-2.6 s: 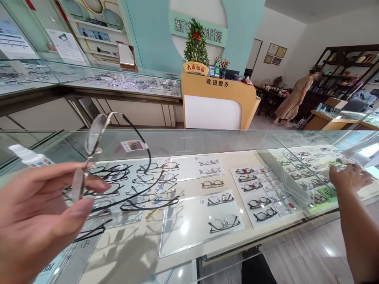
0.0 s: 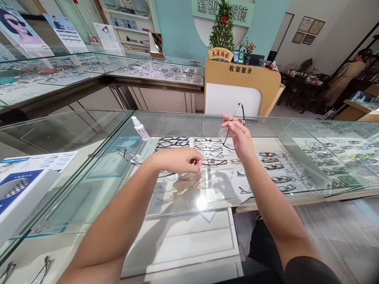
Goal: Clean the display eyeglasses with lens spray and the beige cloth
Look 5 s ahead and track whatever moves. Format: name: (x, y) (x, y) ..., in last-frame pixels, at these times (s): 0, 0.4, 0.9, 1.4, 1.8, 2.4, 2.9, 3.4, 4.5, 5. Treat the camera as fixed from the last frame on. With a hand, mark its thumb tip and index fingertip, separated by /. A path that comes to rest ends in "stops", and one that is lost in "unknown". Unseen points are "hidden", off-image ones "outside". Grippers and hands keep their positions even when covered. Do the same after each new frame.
thin metal-framed eyeglasses with black temples: (232, 126) (231, 125) (217, 136) (212, 138) (212, 138) (209, 140) (216, 137) (221, 132) (211, 139) (210, 141)
beige cleaning cloth: (187, 178) (198, 156) (188, 141) (193, 137) (189, 135) (190, 138) (199, 148) (205, 143) (203, 137) (204, 134)
left hand: (197, 171)/(192, 171) (205, 138)/(194, 144) (193, 119)/(185, 123) (192, 118)/(183, 114) (189, 113)/(185, 112) (190, 117)/(182, 118) (200, 128)/(195, 128) (214, 132)/(216, 135) (200, 123)/(194, 127) (207, 128)/(205, 131)
right hand: (229, 123)/(222, 128) (229, 124)/(223, 129) (221, 136)/(218, 145) (216, 139)/(213, 149) (216, 137)/(212, 149) (211, 144)/(205, 154) (218, 137)/(212, 146) (224, 131)/(218, 138) (212, 137)/(207, 145) (208, 140)/(205, 150)

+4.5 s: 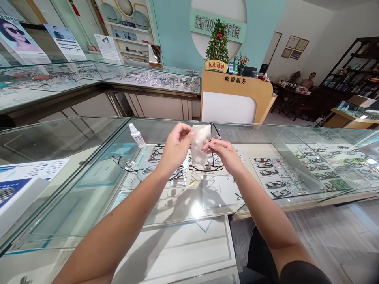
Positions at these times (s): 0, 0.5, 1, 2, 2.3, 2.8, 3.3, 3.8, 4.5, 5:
beige cleaning cloth: (200, 144) (200, 141) (206, 135) (206, 136) (204, 140) (203, 136) (202, 142) (203, 137) stops
left hand: (197, 130)/(191, 134) (203, 135)/(202, 138) (207, 137)/(204, 141) (209, 146)/(204, 143) (209, 141)/(202, 143) (201, 136)/(203, 138) (205, 135)/(201, 144) (210, 146)/(205, 137) (206, 141)/(204, 138) (199, 132)/(199, 143)
right hand: (208, 144)/(204, 151) (204, 146)/(202, 156) (205, 148)/(202, 157) (207, 146)/(203, 155) (201, 151)/(197, 160) (207, 147)/(205, 155) (201, 153)/(199, 161) (206, 149)/(202, 152) (207, 148)/(204, 151) (205, 149)/(201, 153)

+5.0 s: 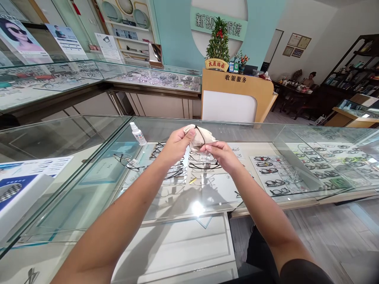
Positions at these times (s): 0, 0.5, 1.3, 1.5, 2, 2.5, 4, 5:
thin metal-framed eyeglasses with black temples: (201, 145) (200, 146) (210, 138) stops
beige cleaning cloth: (200, 136) (200, 138) (208, 156) (206, 156) (205, 150) (209, 148) (209, 151) (207, 151)
left hand: (198, 130)/(198, 141) (198, 129)/(198, 140) (211, 140)/(208, 153) (212, 141)/(207, 153) (217, 147)/(212, 148) (219, 157)/(217, 146) (218, 150)/(213, 146) (210, 139)/(212, 143)
right hand: (204, 147)/(200, 151) (200, 150)/(197, 154) (214, 137)/(208, 140) (211, 138)/(204, 140) (212, 138)/(205, 140) (215, 136)/(210, 140) (212, 138)/(204, 144) (209, 140)/(203, 144)

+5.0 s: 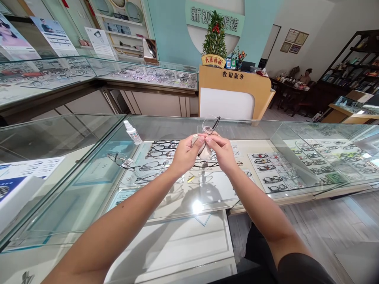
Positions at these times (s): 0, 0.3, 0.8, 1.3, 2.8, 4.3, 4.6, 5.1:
thin metal-framed eyeglasses with black temples: (208, 135) (218, 132) (228, 128) (227, 127) (209, 130) (202, 131) (202, 131) (208, 127)
beige cleaning cloth: (203, 149) (206, 142) (219, 186) (220, 195) hidden hidden hidden hidden
left hand: (206, 137)/(208, 141) (202, 133)/(205, 145) (228, 178)/(215, 183) (225, 188)/(223, 188) (206, 143)/(198, 118) (202, 140)/(181, 123) (202, 139)/(179, 120) (198, 132)/(184, 118)
right hand: (205, 138)/(199, 142) (222, 128)/(216, 129) (232, 123)/(225, 123) (225, 125)/(219, 127) (210, 138)/(209, 147) (212, 138)/(220, 126) (213, 138)/(221, 126) (219, 135)/(226, 123)

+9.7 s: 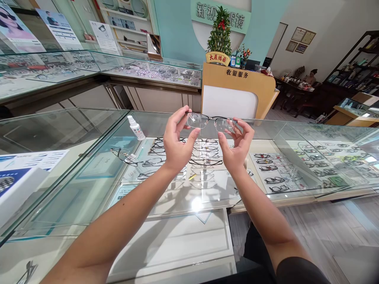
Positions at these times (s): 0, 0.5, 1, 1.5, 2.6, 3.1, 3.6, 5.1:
right hand: (220, 135)/(237, 123) (219, 136)/(236, 123) (217, 134)/(231, 121) (218, 133)/(230, 121) (235, 124)/(232, 125) (234, 123)/(228, 125) (234, 124)/(229, 126) (232, 124)/(228, 131)

